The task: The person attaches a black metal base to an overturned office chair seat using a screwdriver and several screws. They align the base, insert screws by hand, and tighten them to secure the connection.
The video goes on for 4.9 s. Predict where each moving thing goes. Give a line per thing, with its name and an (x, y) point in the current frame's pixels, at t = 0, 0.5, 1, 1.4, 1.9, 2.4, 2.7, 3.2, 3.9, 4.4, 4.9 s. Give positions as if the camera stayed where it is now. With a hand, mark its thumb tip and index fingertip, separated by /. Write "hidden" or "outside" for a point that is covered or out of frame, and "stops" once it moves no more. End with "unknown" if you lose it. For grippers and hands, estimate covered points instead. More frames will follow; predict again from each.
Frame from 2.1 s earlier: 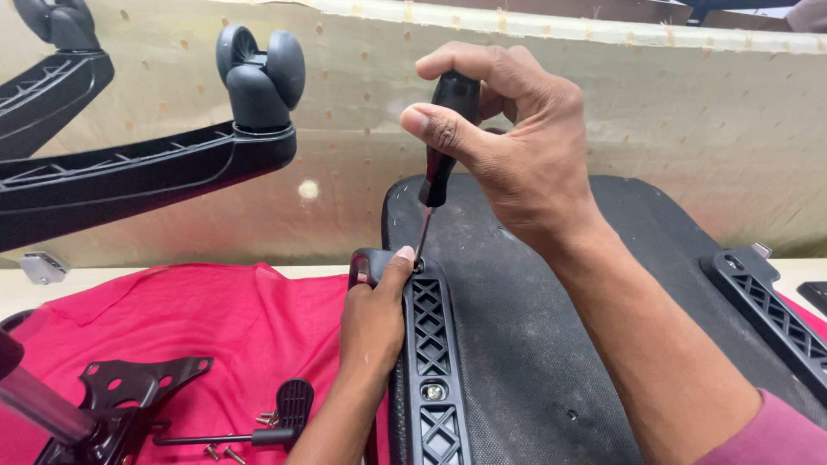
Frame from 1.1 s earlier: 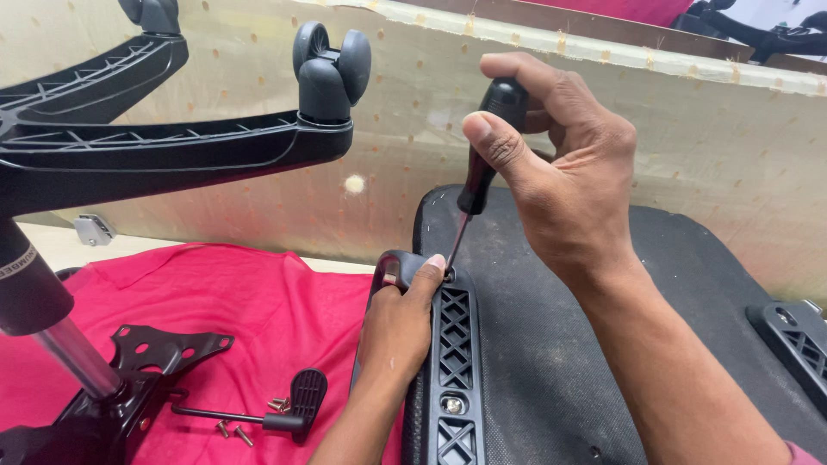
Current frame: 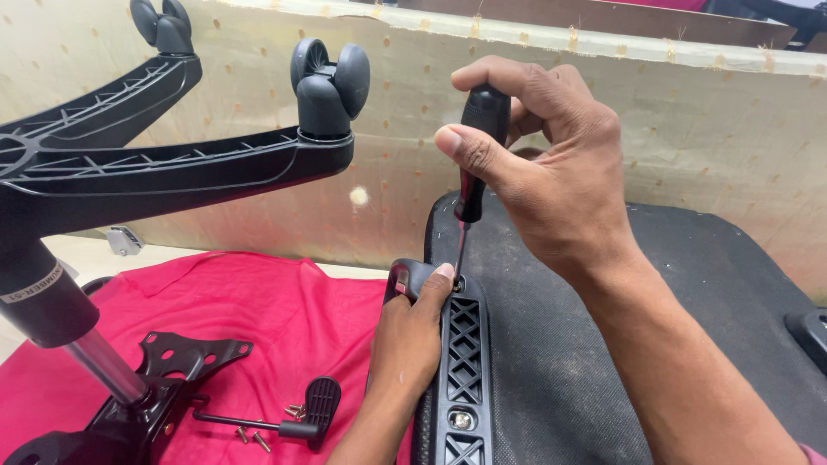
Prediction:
black-handled screwdriver: (473, 178) (476, 186) (486, 186) (483, 187) (475, 190) (480, 186) (484, 191) (474, 191) (467, 202) (471, 184) (502, 185)
left hand: (445, 267)/(420, 315) (443, 268)/(417, 314) (445, 268)/(422, 308) (447, 266)/(420, 307) (447, 269)/(421, 309) (449, 267)/(421, 306) (445, 269)/(427, 307) (448, 266)/(417, 301) (446, 266)/(421, 302) (443, 267)/(420, 300) (438, 262)/(439, 290)
right hand: (440, 136)/(454, 81) (455, 137)/(461, 78) (485, 126)/(488, 75) (475, 134)/(485, 77) (476, 142)/(477, 75) (461, 140)/(467, 78) (465, 148)/(475, 85) (470, 149)/(478, 87) (473, 158)/(465, 103) (491, 114)/(471, 73) (505, 117)/(505, 84)

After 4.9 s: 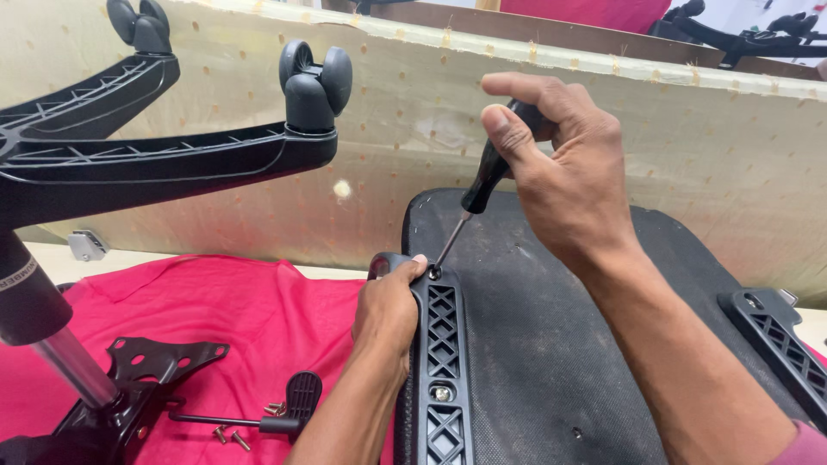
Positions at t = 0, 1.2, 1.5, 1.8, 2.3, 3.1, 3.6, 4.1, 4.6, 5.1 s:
black-handled screwdriver: (485, 181) (462, 184) (467, 179) (473, 181) (469, 176) (477, 177) (469, 142) (462, 179) (487, 189) (578, 290)
left hand: (422, 258)/(422, 286) (427, 266)/(439, 285) (427, 264)/(409, 296) (429, 262)/(408, 302) (452, 259)/(443, 256) (458, 254)/(446, 252) (452, 250)/(444, 251) (450, 250)/(439, 252) (450, 258)/(443, 253) (490, 316)/(446, 256)
right hand: (487, 119)/(487, 89) (438, 155)/(444, 111) (461, 133)/(452, 83) (461, 139)/(464, 96) (466, 133)/(465, 92) (472, 114)/(470, 84) (443, 127)/(456, 86) (454, 134)/(454, 92) (490, 140)/(507, 109) (616, 298)/(633, 275)

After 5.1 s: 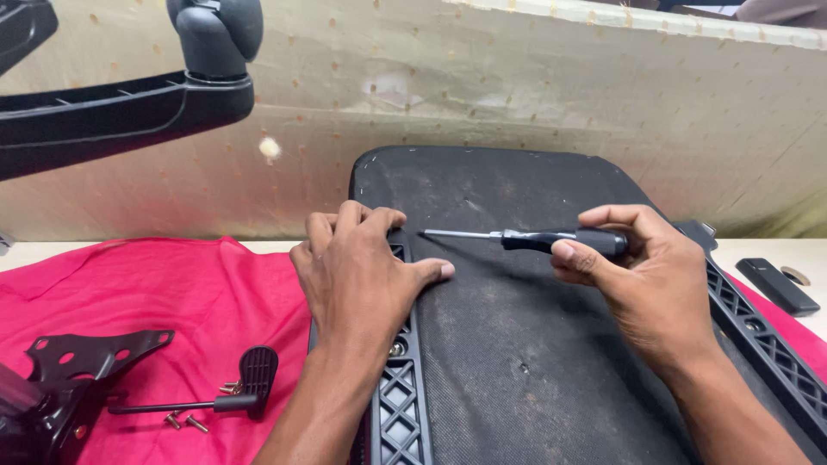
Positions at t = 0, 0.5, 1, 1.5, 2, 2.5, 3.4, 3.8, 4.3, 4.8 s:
black-handled screwdriver: (530, 240) (686, 278) (716, 291) (741, 306) stops
black wheeled chair base with metal column and mounting plate: (10, 387) (10, 387) (10, 387) (10, 387) (10, 387) outside outside outside outside (760, 53)
black office chair seat with armrests: (536, 323) (548, 335) (566, 346) (542, 318) stops
left hand: (447, 273)/(399, 216) (569, 358)/(488, 256) (613, 345)/(538, 267) (579, 363)/(529, 326) (240, 320)/(204, 318) (28, 293)/(11, 301) outside outside outside (805, 26)/(732, 66)
right hand: (565, 245)/(579, 222) (672, 308)/(712, 297) (708, 325)/(745, 304) (687, 351)/(660, 334) (323, 423)/(298, 375) (31, 387)/(74, 358) outside/(18, 257) (147, 184)/(183, 163) (533, 144)/(522, 144) (588, 170)/(579, 166)

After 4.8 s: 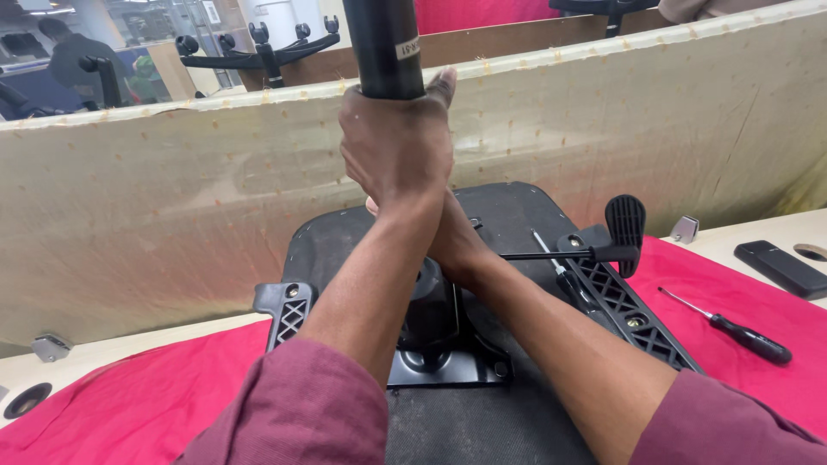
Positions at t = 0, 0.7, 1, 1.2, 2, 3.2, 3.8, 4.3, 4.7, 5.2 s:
black wheeled chair base with metal column and mounting plate: (394, 110) (411, 145) (414, 158) (420, 165) (411, 155) (416, 157) (414, 173) (414, 168) (419, 165) (426, 163)
left hand: (449, 74)/(422, 113) (393, 218)/(366, 227) (395, 314)/(375, 298) (393, 325)/(377, 307) (372, 305)/(371, 311) (378, 356)/(375, 342) (375, 343)/(370, 342) (375, 340)/(377, 326) (379, 335)/(383, 314) (382, 343)/(383, 339)
right hand: (378, 211)/(383, 208) (384, 214)/(395, 222) (375, 243)/(406, 251) (393, 261)/(422, 271) (465, 304)/(456, 289) (466, 299)/(470, 317) (463, 289)/(474, 309) (467, 292)/(474, 312) (472, 288)/(481, 313) (470, 285)/(471, 300)

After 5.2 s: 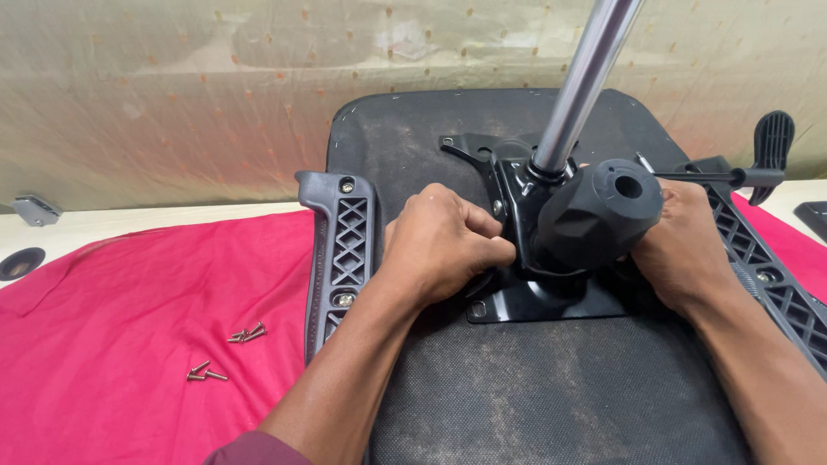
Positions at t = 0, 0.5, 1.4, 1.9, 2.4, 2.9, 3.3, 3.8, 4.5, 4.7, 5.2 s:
black wheeled chair base with metal column and mounting plate: (612, 19) (621, 10) (615, 13) (612, 27) (604, 34) (613, 30) (616, 27) (615, 31) (613, 40) (616, 29) (607, 14)
left hand: (502, 253)/(495, 248) (505, 259)/(496, 239) (501, 264)/(481, 274) (498, 268)/(480, 277) (495, 263)/(482, 272) (497, 261)/(490, 268) (500, 261)/(489, 269) (498, 260)/(485, 272) (502, 264)/(482, 274) (504, 264)/(484, 273) (498, 257)/(477, 273)
right hand: (602, 200)/(597, 217) (605, 198)/(585, 182) (599, 200)/(580, 185) (607, 203)/(609, 229) (607, 204)/(608, 227) (611, 203)/(616, 230) (608, 209)/(610, 226) (607, 211)/(592, 200) (606, 213)/(601, 213) (612, 219)/(602, 212) (592, 208)/(582, 214)

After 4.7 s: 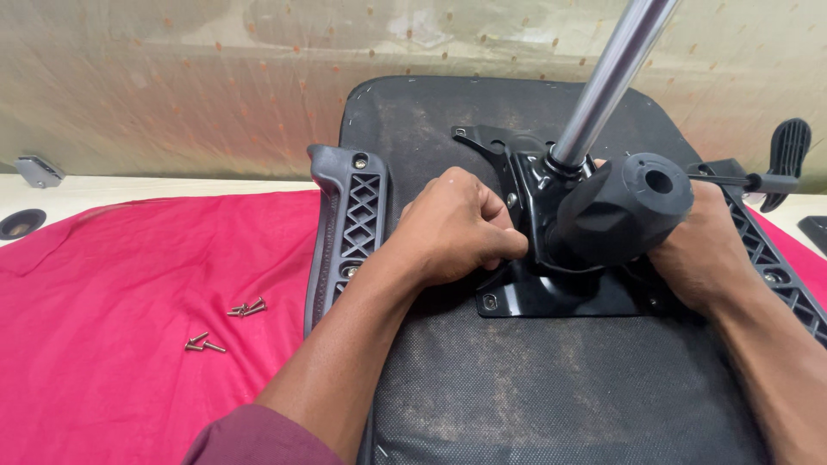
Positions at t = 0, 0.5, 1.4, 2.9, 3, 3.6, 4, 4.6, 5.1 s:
black wheeled chair base with metal column and mounting plate: (643, 19) (637, 3) (637, 3) (635, 20) (630, 21) (617, 38) stops
left hand: (515, 249)/(494, 258) (509, 242)/(487, 257) (512, 238)/(497, 244) (520, 268)/(506, 251) (525, 273)/(506, 254) (523, 322)/(457, 255) (338, 324)/(356, 286) (142, 334)/(165, 299) (189, 347)/(195, 346)
right hand: (622, 214)/(612, 206) (603, 201)/(592, 206) (614, 200)/(599, 204) (686, 288)/(678, 252) (689, 290)/(681, 257) (638, 331)/(610, 316) (332, 315)/(317, 304) (176, 328)/(197, 283) (227, 328)/(231, 300)

